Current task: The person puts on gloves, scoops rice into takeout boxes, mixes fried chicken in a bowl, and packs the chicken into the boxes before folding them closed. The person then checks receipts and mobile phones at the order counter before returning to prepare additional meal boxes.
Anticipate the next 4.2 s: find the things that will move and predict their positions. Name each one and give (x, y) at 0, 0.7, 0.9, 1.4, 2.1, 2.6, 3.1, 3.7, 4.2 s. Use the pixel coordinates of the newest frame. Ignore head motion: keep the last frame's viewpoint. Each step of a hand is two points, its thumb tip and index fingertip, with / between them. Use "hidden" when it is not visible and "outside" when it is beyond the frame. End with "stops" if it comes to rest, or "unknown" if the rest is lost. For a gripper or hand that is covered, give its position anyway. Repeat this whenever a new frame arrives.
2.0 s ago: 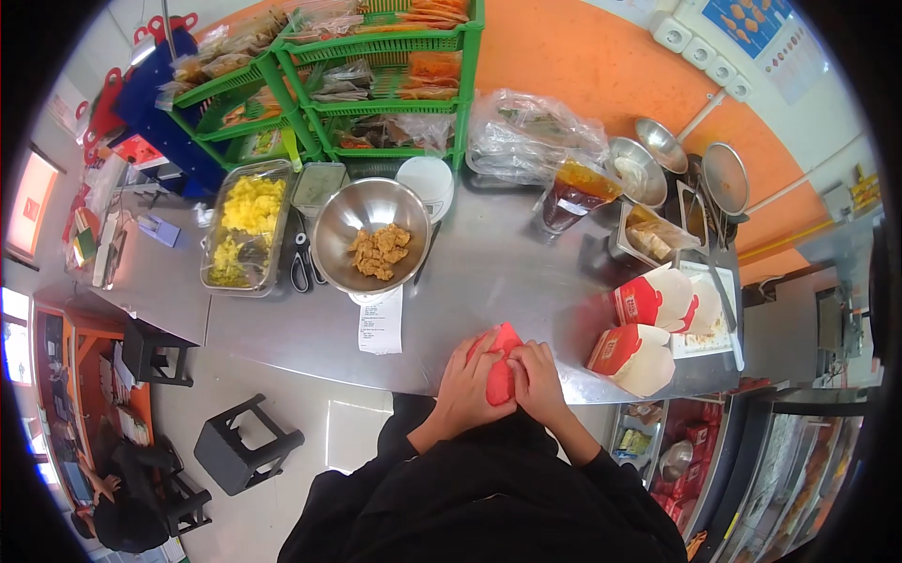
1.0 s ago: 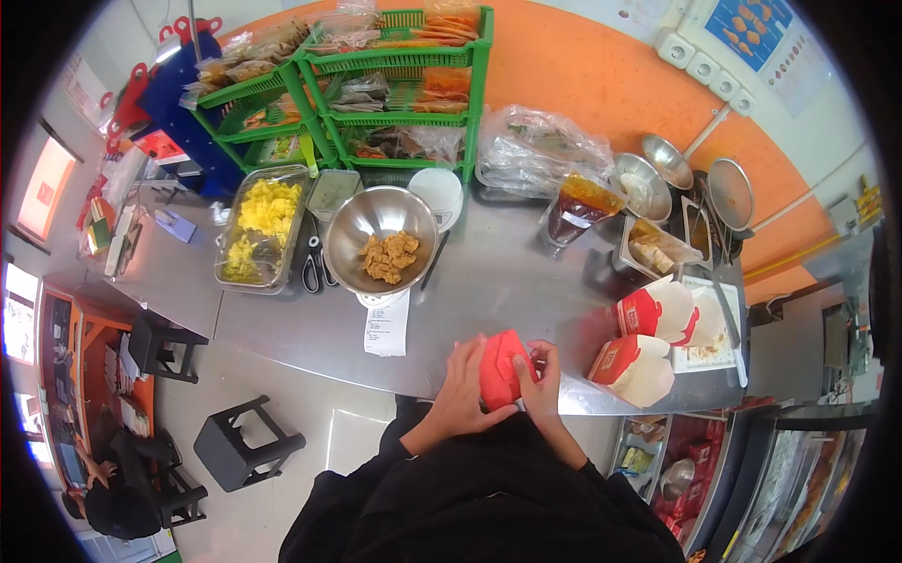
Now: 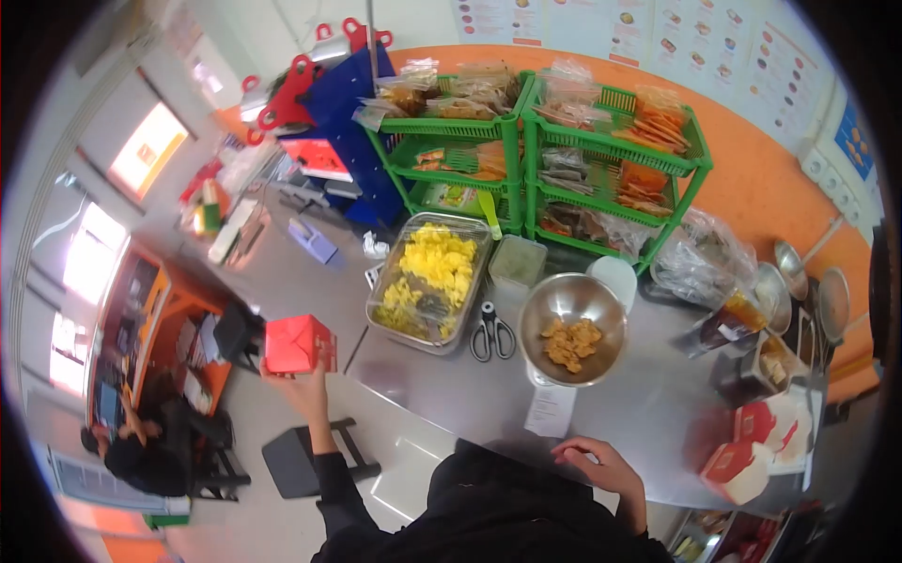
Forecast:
closed red takeout box: (297, 346) (285, 261) stops
clear plastic glove: hidden hidden hidden (651, 259) (724, 517) hidden hidden hidden hidden
left hand: (321, 350)/(265, 352) (289, 265)/(258, 271) (296, 277)/(258, 279) (473, 387)/(492, 347) (699, 542)/(720, 518) unknown
right hand: (566, 453)/(555, 451) (589, 390)/(591, 405) (622, 242)/(635, 247) (642, 278)/(655, 283) (709, 550)/(718, 540) unknown

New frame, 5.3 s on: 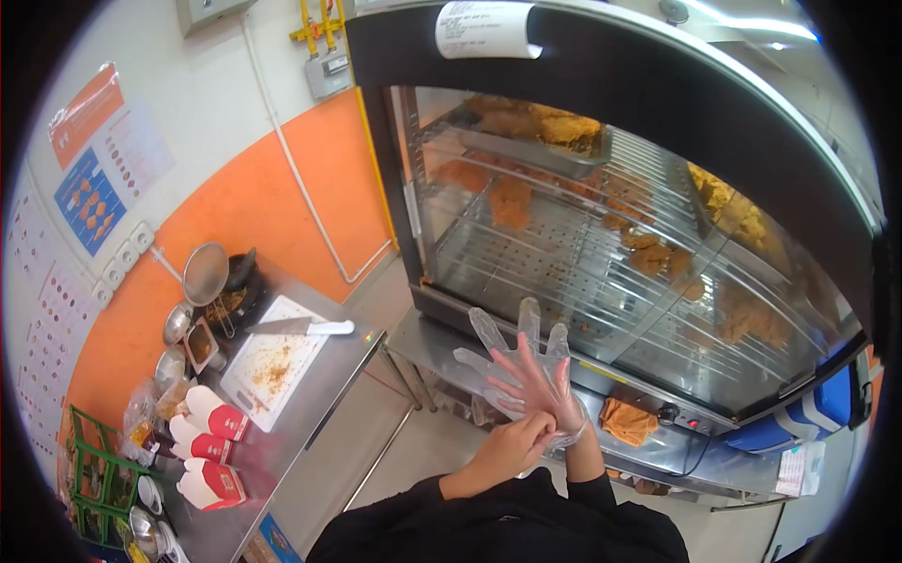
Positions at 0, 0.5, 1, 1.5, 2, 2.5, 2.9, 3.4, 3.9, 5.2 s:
clear plastic glove: (524, 374) (565, 385) (539, 404) (425, 470) outside (186, 545) (175, 517) (184, 507) (159, 484) (158, 500)
white order receipt: (485, 31) (485, 31) (492, 35) (285, 493) outside (180, 562) (175, 538) (180, 549) (184, 534) (168, 528)
left hand: (553, 443)/(547, 428) (576, 491)/(581, 480) (474, 27)/(416, 9) (281, 501)/(278, 472) outside outside (178, 537)/(169, 542) (188, 555)/(177, 540) (198, 549)/(183, 530) (181, 534)/(171, 526)
right hand: (574, 356)/(514, 338) (625, 361)/(565, 309) (543, 378)/(504, 359) (391, 492)/(389, 487) outside (174, 547)/(174, 545) (175, 532)/(177, 531) (176, 506)/(178, 504) (158, 488)/(144, 481) (157, 512)/(144, 488)

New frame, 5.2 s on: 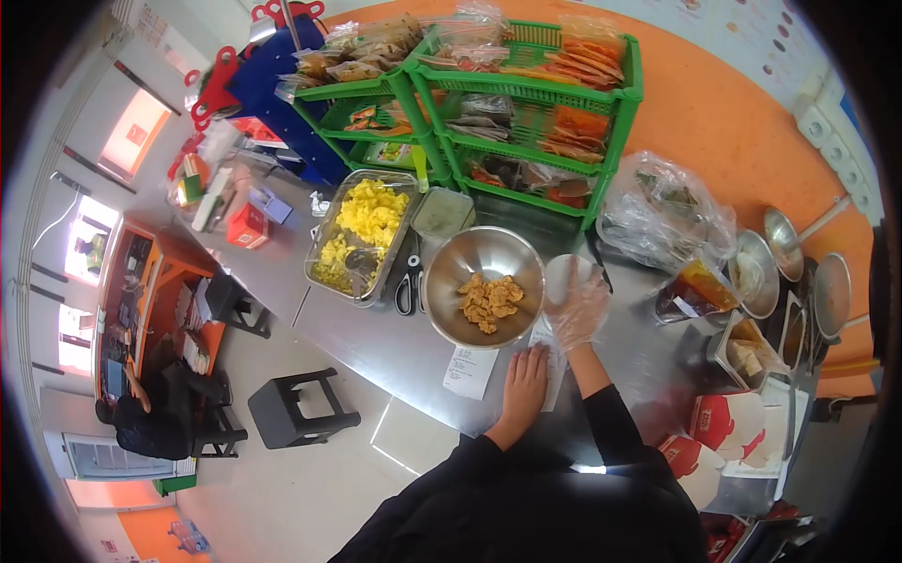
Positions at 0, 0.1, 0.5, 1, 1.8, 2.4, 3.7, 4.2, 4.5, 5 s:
clear plastic glove: (579, 305) (579, 305) (639, 361) (214, 411) (178, 314) (138, 329) (119, 280) (119, 272) (126, 261) (128, 253)
white order receipt: (548, 359) (548, 358) (534, 346) hidden hidden hidden hidden hidden hidden hidden
round white plastic container: (567, 281) (566, 280) (522, 310) hidden hidden hidden hidden hidden hidden hidden
left hand: (544, 373)/(546, 348) (544, 374)/(545, 348) (538, 419)/(545, 389) (257, 469)/(264, 464) (180, 324)/(179, 325) (136, 325)/(140, 331) (117, 289)/(121, 288) (114, 277)/(119, 275) (119, 264)/(125, 262) (121, 256)/(128, 252)
right hand: (543, 293)/(577, 259) (547, 294)/(577, 261) (596, 326)/(653, 274) (191, 404)/(197, 357) (164, 308)/(172, 304) (134, 333)/(134, 327) (114, 285)/(114, 277) (117, 266)/(117, 271) (163, 193)/(163, 184) (168, 199)/(167, 192)

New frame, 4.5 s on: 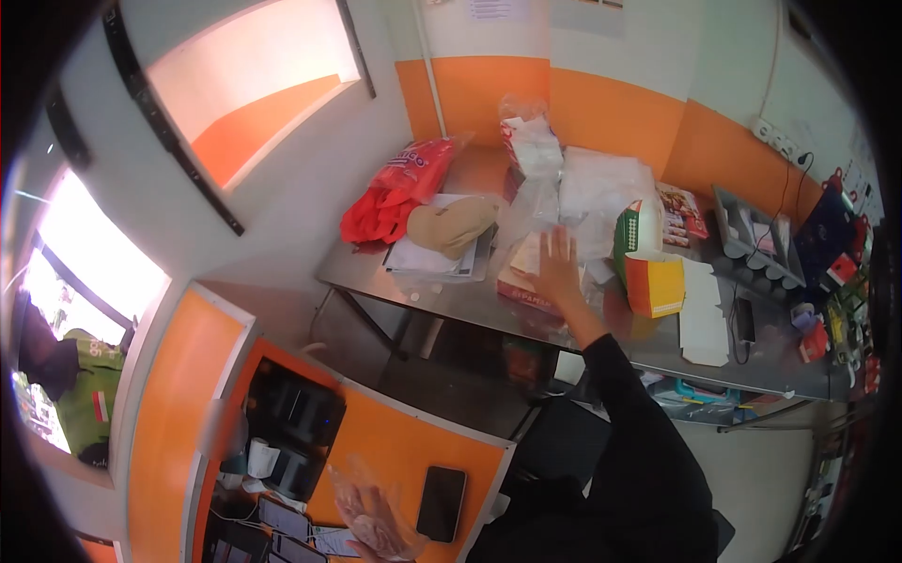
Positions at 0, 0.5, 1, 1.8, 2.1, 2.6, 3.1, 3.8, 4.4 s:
clear plastic glove: (374, 514) (383, 482) (391, 474) outside outside outside outside outside outside
left hand: (346, 536)/(336, 506) (351, 504)/(348, 470) (352, 498)/(356, 460) outside outside outside outside outside unknown
right hand: (525, 267)/(540, 240) (534, 289)/(539, 267) (537, 292)/(539, 271) outside/(266, 562) outside outside outside outside unknown

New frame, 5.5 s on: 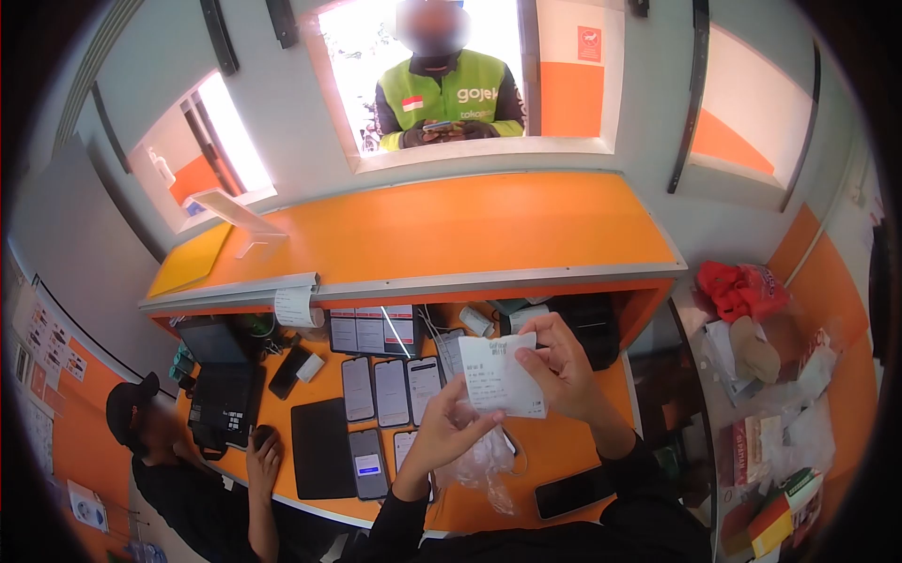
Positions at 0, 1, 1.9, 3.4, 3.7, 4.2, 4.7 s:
clear plastic glove: (476, 457) (427, 464) hidden (468, 410) (475, 380) (471, 406) (468, 407)
long white order receipt: (502, 374) (497, 253) (512, 219) (479, 195) (486, 190) stops
white printed receipt: (527, 318) (527, 318) (527, 318) (527, 318) (527, 318) (523, 325) (532, 353)
left hand: (498, 417)/(491, 373) (466, 477)/(442, 434) (511, 461)/(512, 444) (500, 398)/(507, 370) (511, 370)/(507, 344) (502, 379)/(505, 345) (502, 378)/(506, 348)
right hand: (520, 352)/(522, 337) (495, 210)/(493, 199) (504, 185)/(501, 182) (502, 189)/(517, 176) (539, 239)/(540, 258) (524, 319)/(536, 322) (541, 356)/(543, 358)

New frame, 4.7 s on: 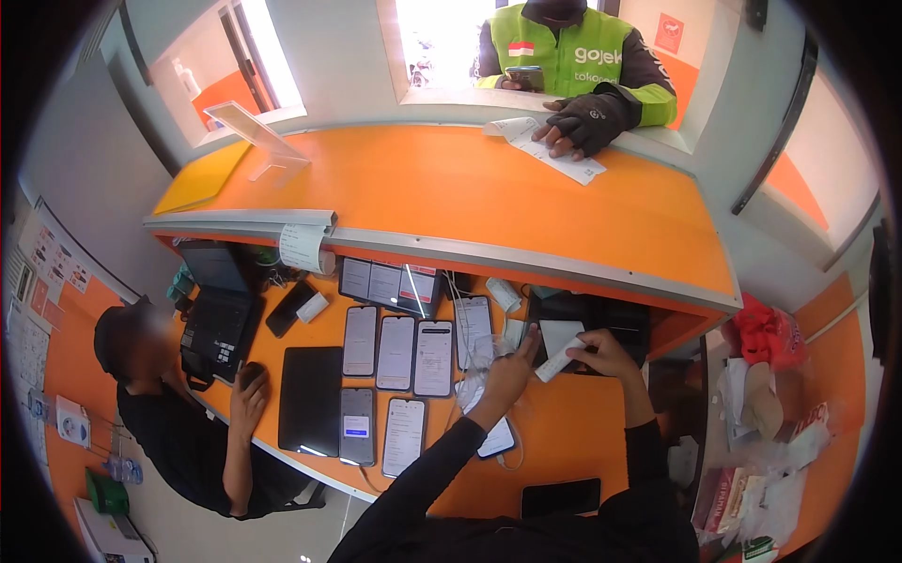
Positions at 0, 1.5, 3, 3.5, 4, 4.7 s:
clear plastic glove: (476, 388) (435, 555) (392, 490) (401, 482) stops
white printed receipt: (560, 348) (452, 506) (423, 522) (430, 515) (433, 510) (440, 511)
left hand: (519, 365)/(532, 334) (449, 507)/(447, 478) (416, 517)/(418, 504) (425, 512)/(430, 499) (428, 507)/(434, 495) (429, 505)/(438, 494)
right hand: (569, 354)/(569, 355) (468, 496)/(483, 465) (466, 408)/(467, 385) (470, 442)/(503, 408) (459, 452)/(492, 420) (491, 436)/(495, 416)

